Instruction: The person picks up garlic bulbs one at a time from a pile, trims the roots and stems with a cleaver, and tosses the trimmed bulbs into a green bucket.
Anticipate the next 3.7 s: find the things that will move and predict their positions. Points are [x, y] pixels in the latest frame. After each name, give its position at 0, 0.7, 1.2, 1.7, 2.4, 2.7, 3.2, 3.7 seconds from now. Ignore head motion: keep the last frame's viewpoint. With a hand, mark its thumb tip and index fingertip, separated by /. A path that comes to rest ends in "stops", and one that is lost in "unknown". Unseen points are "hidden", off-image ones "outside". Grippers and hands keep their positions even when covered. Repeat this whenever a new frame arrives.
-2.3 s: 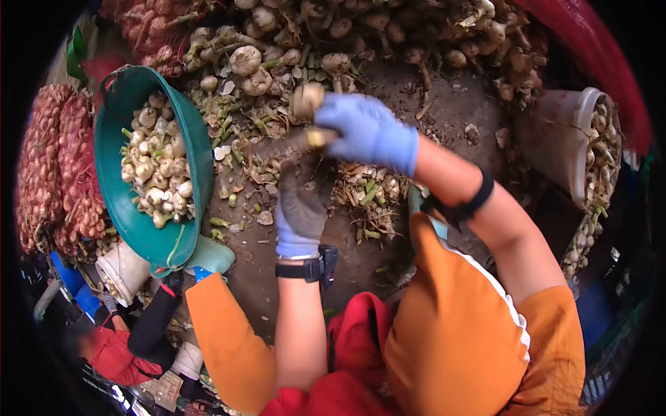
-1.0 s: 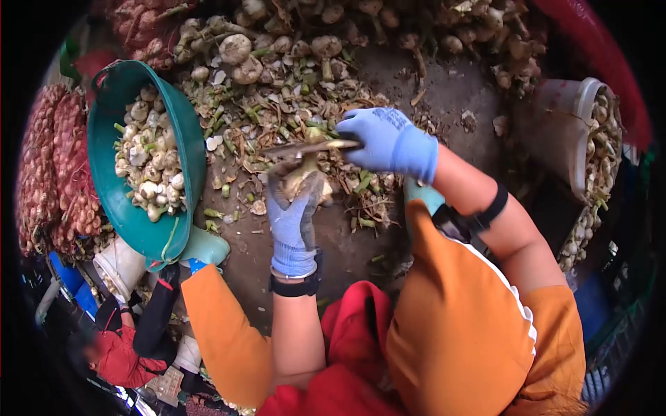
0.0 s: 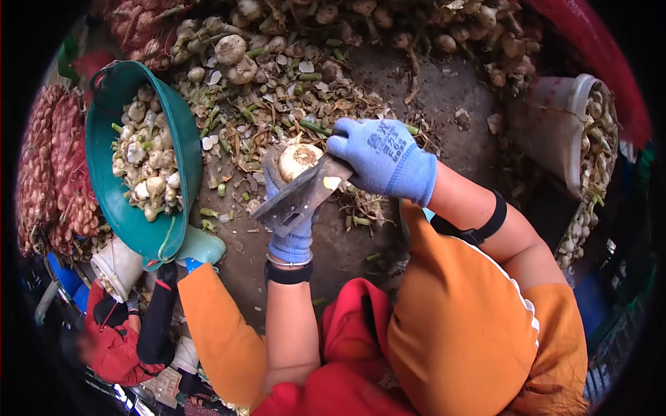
metal cleaver: [300, 196] [329, 113] [310, 119] [358, 82] [319, 171] [350, 82] [398, 21] [355, 135]
garlic bulb: [300, 162] [317, 173] [271, 163] hidden hidden hidden hidden hidden
garlic bulb: hidden hidden hidden [388, 56] [314, 154] [336, 158] [139, 180] hidden
left hand: [330, 179]/[285, 150] [334, 179]/[304, 145] [268, 160]/[256, 150] [249, 147]/[271, 125] [351, 177]/[307, 146] [365, 172]/[307, 125] [148, 208]/[172, 159] [345, 155]/[333, 137]
right hand: [344, 170]/[338, 153] [343, 153]/[343, 147] [360, 117]/[359, 104] [381, 104]/[380, 91] [367, 147]/[365, 131] [352, 139]/[351, 143] [444, 44]/[445, 34] [372, 168]/[372, 154]

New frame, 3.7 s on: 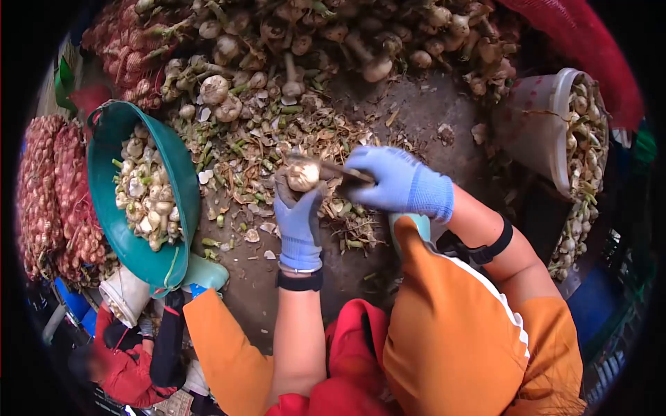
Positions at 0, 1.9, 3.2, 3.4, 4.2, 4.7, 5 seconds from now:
metal cleaver: [331, 168] [299, 232] [330, 102] [313, 165] [305, 172] [307, 130] [266, 110]
garlic bulb: [377, 69] [292, 201] [129, 234] hidden hidden hidden hidden
garlic bulb: hidden [368, 74] [368, 74] [290, 187] [291, 209] [202, 209] hidden
garlic bulb: [293, 88] [293, 88] [293, 88] [293, 88] [293, 88] [293, 88] [294, 123]
left hand: [325, 187]/[313, 170] [311, 221]/[277, 192] [197, 213]/[220, 175] [310, 196]/[293, 168] [272, 203]/[310, 185] [203, 217]/[205, 185] [210, 194]/[217, 170]
right hand: [349, 199]/[350, 184] [338, 201]/[334, 184] [359, 115]/[359, 104] [337, 206]/[336, 191] [343, 168]/[344, 159] [325, 144]/[327, 133] [298, 108]/[300, 99]

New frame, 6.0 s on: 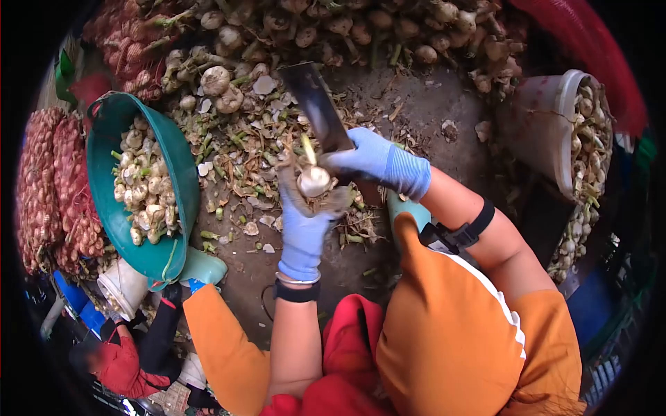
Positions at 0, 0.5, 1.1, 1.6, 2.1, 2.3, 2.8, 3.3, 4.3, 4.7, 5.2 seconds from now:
metal cleaver: [317, 109] [328, 78] [301, 200] [350, 129] [340, 128] [325, 115] [290, 221] [313, 114] [308, 98] [301, 213] [316, 209]
garlic bulb: hidden hidden [299, 178] [312, 211] [207, 209] [122, 234] hidden hidden hidden hidden hidden
garlic bulb: hidden hidden [373, 88] [373, 88] [373, 88] [355, 93] [284, 189] [301, 192] hidden hidden hidden
garlic bulb: hidden hidden [296, 81] [296, 81] [296, 81] [296, 81] [296, 81] [289, 106] [277, 156] [296, 175] [310, 180]
left hand: [326, 189]/[294, 159] [183, 199]/[196, 171] [313, 194]/[284, 168] [335, 216]/[293, 174] [197, 231]/[197, 191] [180, 217]/[206, 177] [310, 199]/[274, 174] [327, 203]/[276, 170] [295, 172]/[278, 151] [313, 181]/[305, 166] [344, 196]/[298, 164]
right hand: [330, 164]/[332, 164] [365, 81]/[366, 71] [346, 187]/[344, 165] [357, 147]/[358, 142] [360, 139]/[359, 129] [342, 134]/[342, 122] [333, 193]/[327, 173] [325, 157]/[328, 159] [299, 139]/[298, 146] [341, 181]/[336, 163] [360, 179]/[355, 162]

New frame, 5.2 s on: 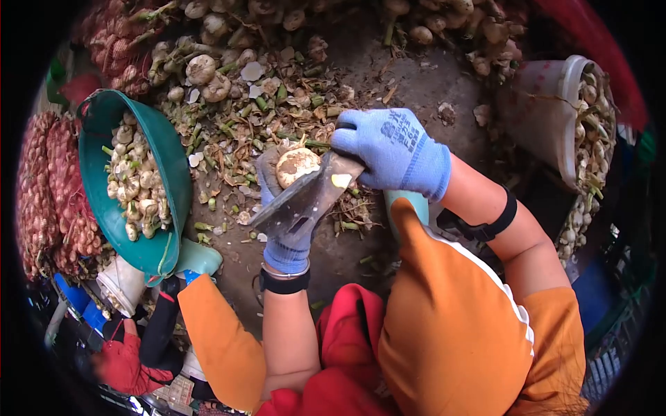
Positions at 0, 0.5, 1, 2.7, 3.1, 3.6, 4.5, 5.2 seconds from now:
metal cleaver: [305, 198] [344, 71] [347, 46] [295, 185] [292, 167] [346, 60] [312, 200] [344, 83]
garlic bulb: [298, 167] [327, 150] [107, 206] hidden hidden hidden hidden hidden
garlic bulb: hidden hidden hidden [293, 165] [308, 184] hidden hidden hidden
left hand: [335, 183]/[285, 150] [351, 175]/[303, 131] [143, 207]/[158, 163] [277, 178]/[287, 157] [309, 181]/[298, 161] [263, 163]/[258, 128] [343, 183]/[304, 162] [350, 179]/[301, 142]
right hand: [350, 165]/[345, 147] [347, 132]/[347, 135] [380, 58]/[380, 50] [342, 159]/[334, 143] [328, 170]/[318, 150] [379, 73]/[377, 62] [357, 162]/[355, 145] [334, 144]/[336, 145]

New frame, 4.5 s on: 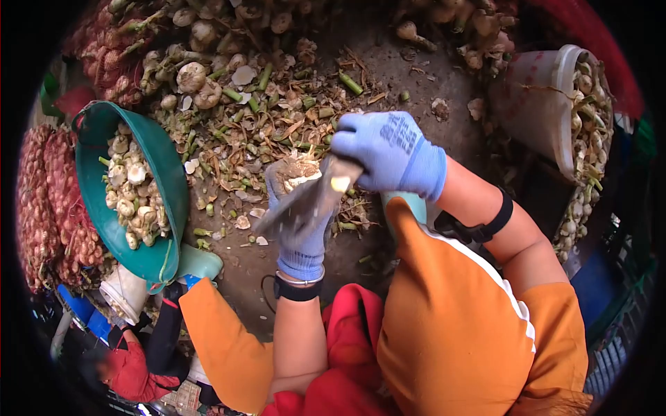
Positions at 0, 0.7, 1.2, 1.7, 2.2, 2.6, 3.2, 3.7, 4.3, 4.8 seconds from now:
metal cleaver: [305, 203] [332, 84] [313, 109] [231, 220] hidden hidden [632, 198] hidden [276, 43] [268, 138]
garlic bulb: [301, 173] [308, 165] [306, 169] [266, 244] outside outside hidden hidden hidden hidden
large garlic bulb: [191, 77] [191, 77] [191, 77] [191, 77] [191, 77] [191, 77] [191, 77] [191, 77] [191, 77] [223, 153]
left hand: [335, 185]/[296, 166] [342, 181]/[292, 146] [330, 190]/[290, 159] [301, 250]/[249, 221] outside unknown
right hand: [349, 163]/[346, 146] [324, 146]/[327, 147] [312, 188]/[324, 159] [273, 282]/[276, 255] outside outside [621, 196]/[616, 177] unknown

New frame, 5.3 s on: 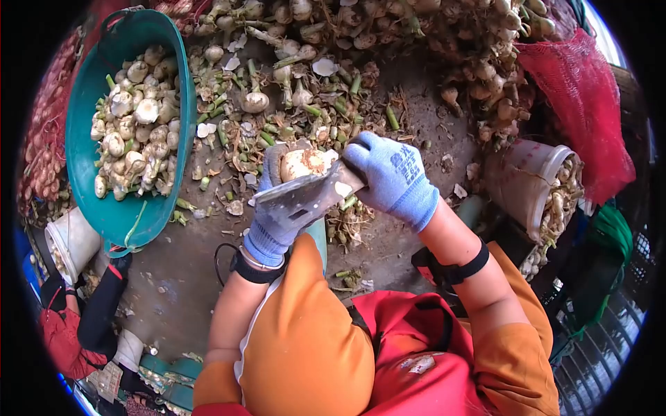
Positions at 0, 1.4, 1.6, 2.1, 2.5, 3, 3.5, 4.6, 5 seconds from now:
metal cleaver: [304, 194] [314, 156] [359, 118] [342, 125] [287, 174] [358, 94] [377, 89] [329, 130] [298, 129]
large garlic bulb: [304, 165] [295, 167] [216, 139] hidden hidden hidden hidden hidden hidden
garlic bulb: [255, 102] [255, 102] [255, 102] [264, 125] [283, 152] [328, 200] [122, 160] hidden hidden
garlic bulb: [303, 97] [303, 97] [303, 97] [303, 97] [303, 97] [303, 97] [303, 97] [296, 170] [268, 157]
left hand: [331, 196]/[324, 158] [305, 179]/[299, 144] [218, 147]/[226, 113] [265, 140]/[256, 108] [299, 179]/[277, 136] [343, 230]/[320, 155] [160, 110]/[192, 79] [320, 196]/[301, 145] [281, 162]/[265, 138]
right hand: [351, 182]/[348, 159] [339, 158]/[340, 142] [376, 144]/[379, 141] [345, 160]/[350, 158] [328, 168]/[328, 150] [356, 132]/[356, 131] [376, 127]/[375, 124] [353, 139]/[351, 127] [326, 143]/[329, 130]

